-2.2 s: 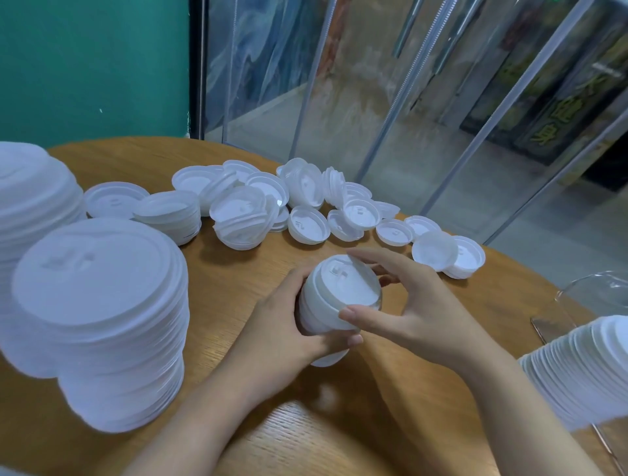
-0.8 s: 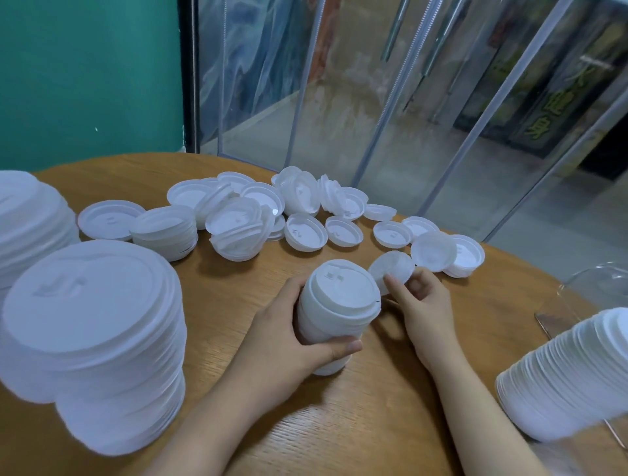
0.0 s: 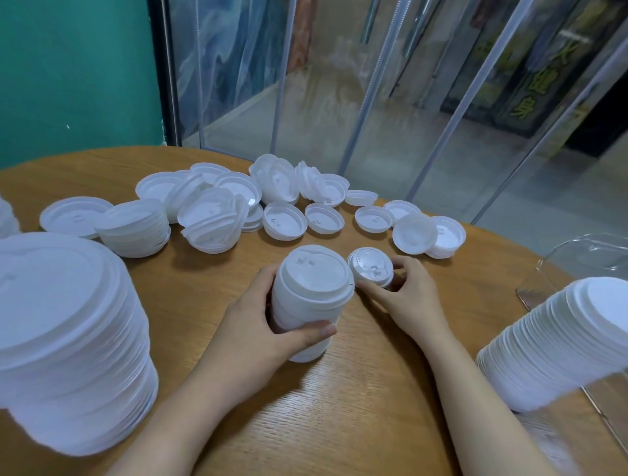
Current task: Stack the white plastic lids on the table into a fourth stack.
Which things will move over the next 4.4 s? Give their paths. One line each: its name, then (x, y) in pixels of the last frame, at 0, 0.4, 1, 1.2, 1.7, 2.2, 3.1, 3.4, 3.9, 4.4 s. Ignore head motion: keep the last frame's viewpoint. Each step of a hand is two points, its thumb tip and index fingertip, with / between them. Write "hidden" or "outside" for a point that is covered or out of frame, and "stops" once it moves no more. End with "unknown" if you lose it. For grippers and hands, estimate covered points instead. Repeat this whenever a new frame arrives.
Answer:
white plastic lid: (371, 266) (383, 231) (326, 261) (323, 264) (321, 263) (320, 262) (322, 265) (323, 265) (322, 264) hidden
white plastic lid: (324, 219) (324, 219) (324, 219) (324, 219) (324, 219) (322, 218) (368, 253) (369, 253) (377, 236) (326, 257)
right hand: (356, 280)/(380, 261) (380, 253)/(390, 224) (337, 284)/(341, 241) (332, 288)/(337, 245) (391, 242)/(364, 234) (332, 243)/(329, 226) (391, 247)/(396, 245) (351, 259)/(378, 264) (363, 246)/(384, 228) (330, 280)/(324, 237)

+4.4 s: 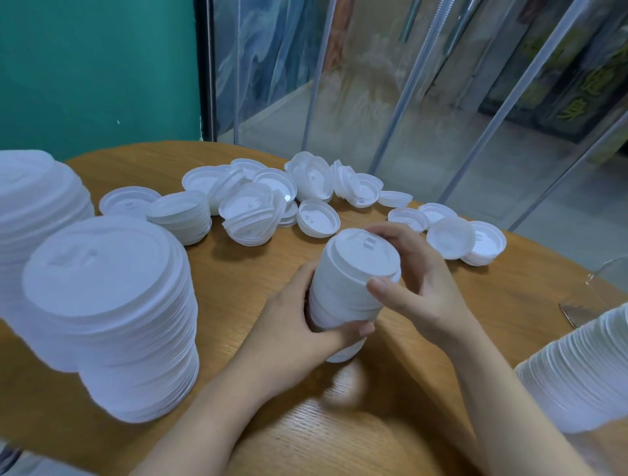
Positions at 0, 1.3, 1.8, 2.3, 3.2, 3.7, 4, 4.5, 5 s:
tall stack of white lids: (348, 292) (348, 296) (333, 314) (308, 369) (312, 368) (320, 357) stops
white plastic lid: (364, 255) (367, 265) (349, 279) (304, 323) hidden hidden hidden hidden hidden
white plastic lid: (318, 218) (318, 212) (358, 195) (357, 303) (327, 327) (341, 323) stops
white plastic lid: hidden hidden (301, 221) (301, 221) (301, 221) (314, 220) (315, 221) (372, 259) (378, 242)
left hand: (372, 329)/(347, 266) (366, 336)/(342, 266) (355, 357)/(330, 282) (333, 412)/(308, 315) (339, 422)/(313, 314) (339, 416)/(314, 314) (341, 414)/(318, 307) (341, 417)/(320, 325) (341, 419)/(318, 318)
right hand: (368, 278)/(363, 236) (317, 222)/(320, 224) (362, 196)/(370, 194) (370, 254)/(341, 255) (318, 372)/(322, 280) (318, 243)/(319, 231) (324, 234)/(334, 248) (388, 254)/(378, 235) (357, 254)/(382, 228)

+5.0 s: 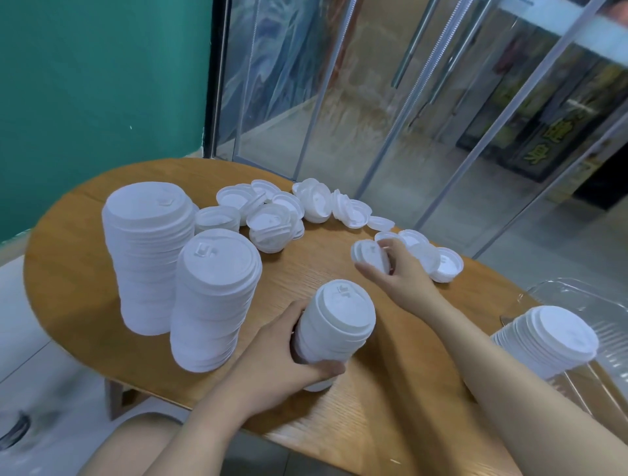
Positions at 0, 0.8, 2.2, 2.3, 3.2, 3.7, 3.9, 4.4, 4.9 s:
white plastic lid: (370, 257) (345, 305) (349, 304) (348, 303) hidden hidden hidden hidden hidden
white plastic lid: hidden hidden (300, 235) (312, 238) (354, 291) (350, 302) (351, 304) (345, 302) (346, 303)
left hand: (344, 369)/(330, 305) (338, 369)/(330, 307) (340, 368)/(329, 302) (340, 368)/(329, 302) (340, 370)/(329, 300) stops
right hand: (355, 264)/(372, 247) (337, 336)/(332, 274) (306, 237)/(312, 232) (320, 237)/(329, 239) (368, 278)/(361, 279) (355, 289)/(352, 287) (366, 265)/(360, 269) (307, 262)/(311, 236) (310, 251)/(313, 254)

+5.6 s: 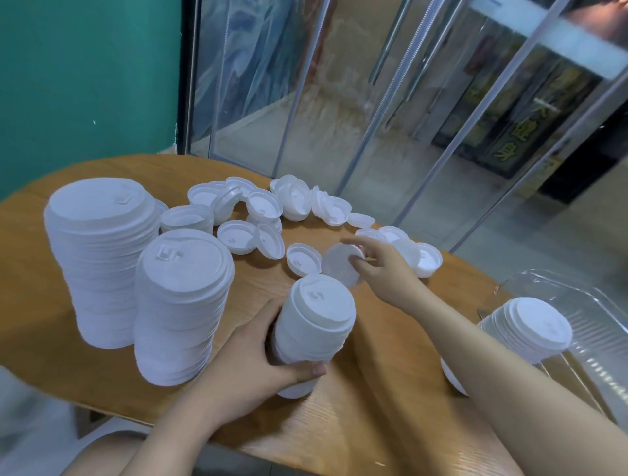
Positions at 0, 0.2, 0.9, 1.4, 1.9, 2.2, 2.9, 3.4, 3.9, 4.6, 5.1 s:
white plastic lid: (342, 265) (357, 289) (375, 249) (329, 293) (314, 298) (319, 297) (306, 292) (313, 294) (314, 294) hidden hidden
white plastic lid: (303, 260) (303, 260) (303, 260) (303, 260) (303, 260) (303, 260) (314, 247) (325, 264) (332, 238) (325, 295) (335, 299)
right hand: (355, 255)/(341, 239) (361, 282)/(349, 269) (362, 254)/(373, 239) (328, 320)/(323, 260) (321, 333)/(317, 269) (336, 220)/(325, 227) (315, 249)/(316, 230) (314, 279)/(328, 244) (326, 246)/(334, 228) (329, 322)/(319, 264) (318, 237)/(315, 224)

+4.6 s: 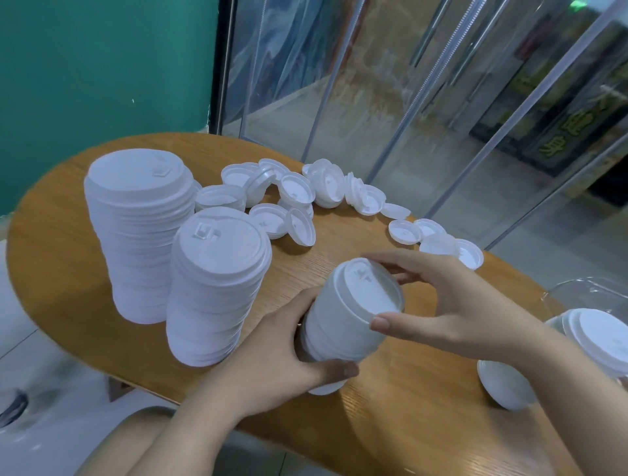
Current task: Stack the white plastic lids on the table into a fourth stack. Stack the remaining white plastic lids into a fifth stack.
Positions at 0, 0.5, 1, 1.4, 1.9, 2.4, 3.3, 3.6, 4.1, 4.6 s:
tall stack of white lids: (345, 322) (352, 323) (354, 322) (352, 321) (351, 325) (351, 320) (347, 329) (367, 336) (469, 356) (500, 367)
white plastic lid: (301, 227) (301, 227) (303, 221) (352, 245) (365, 258) (390, 274) (375, 290) (396, 294) (510, 324) (542, 335)
left hand: (355, 368)/(347, 291) (357, 370)/(348, 294) (356, 369)/(350, 289) (359, 370)/(351, 288) (361, 377)/(347, 286) (354, 366)/(350, 286) (326, 391)/(324, 303) (355, 409)/(352, 346) (430, 409)/(441, 361) (456, 429)/(482, 378)
right hand: (371, 320)/(361, 255) (357, 226)/(354, 212) (306, 240)/(307, 230) (360, 240)/(358, 222) (361, 268)/(372, 245) (394, 303)/(386, 250) (355, 385)/(368, 320) (359, 409)/(375, 370) (473, 409)/(483, 382) (510, 415)/(510, 399)

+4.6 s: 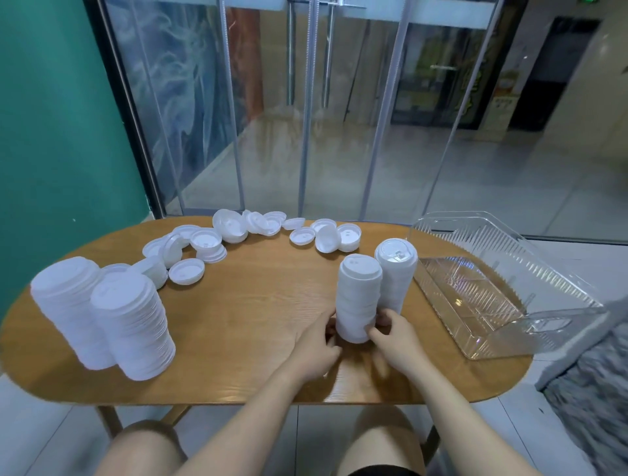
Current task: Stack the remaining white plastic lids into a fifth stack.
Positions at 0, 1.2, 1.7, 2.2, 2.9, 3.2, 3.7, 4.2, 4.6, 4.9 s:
tall stack of white lids: (357, 298) (373, 296) stops
white plastic lid: (360, 267) (373, 268) stops
white plastic lid: (327, 239) (327, 239) (325, 239) (264, 263) (259, 284) stops
white plastic lid: hidden hidden hidden (318, 249) (318, 249) (314, 250) (305, 255) (300, 255) (305, 264) (290, 269)
left hand: (334, 348)/(344, 310) (306, 263)/(297, 242) (332, 253)/(321, 228) (277, 278)/(261, 247) (266, 293)/(252, 272) (266, 293)/(261, 276) stops
right hand: (366, 325)/(368, 316) (310, 293)/(311, 293) (310, 292)/(313, 287) (311, 292)/(316, 288) (304, 269)/(314, 254) (309, 266)/(310, 257) (300, 261)/(301, 261) (287, 260)/(294, 264) (304, 258)/(315, 245) (283, 272)/(298, 252)

